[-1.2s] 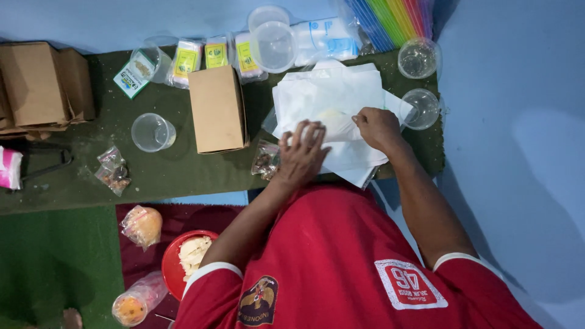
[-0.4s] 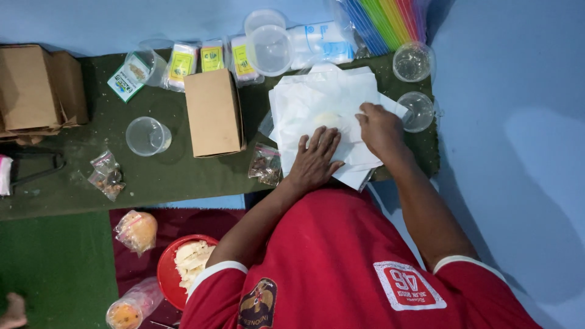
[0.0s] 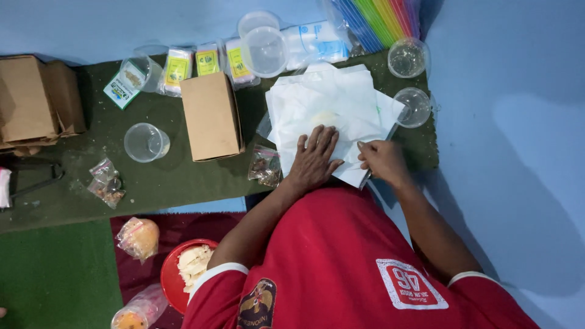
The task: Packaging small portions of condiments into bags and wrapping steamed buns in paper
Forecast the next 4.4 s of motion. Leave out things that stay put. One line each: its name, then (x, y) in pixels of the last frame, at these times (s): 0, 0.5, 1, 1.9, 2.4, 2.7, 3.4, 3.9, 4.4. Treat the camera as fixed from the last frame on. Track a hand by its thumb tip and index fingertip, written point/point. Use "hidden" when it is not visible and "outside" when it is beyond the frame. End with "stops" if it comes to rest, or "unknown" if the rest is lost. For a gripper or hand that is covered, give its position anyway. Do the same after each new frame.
right hand: (361, 148)/(359, 152) (373, 125)/(373, 128) (372, 124)/(376, 125) (369, 118)/(380, 120) (366, 114)/(376, 112) (365, 107)/(372, 103) (359, 93)/(370, 88) (352, 87)/(360, 86) (354, 78)/(355, 65)

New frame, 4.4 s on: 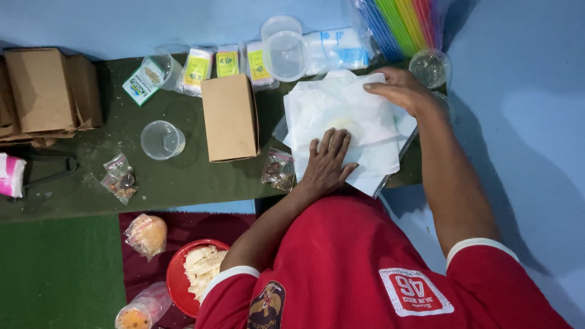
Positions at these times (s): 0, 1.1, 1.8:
right hand: (376, 86)/(376, 74) (346, 105)/(346, 90) (353, 124)/(351, 121)

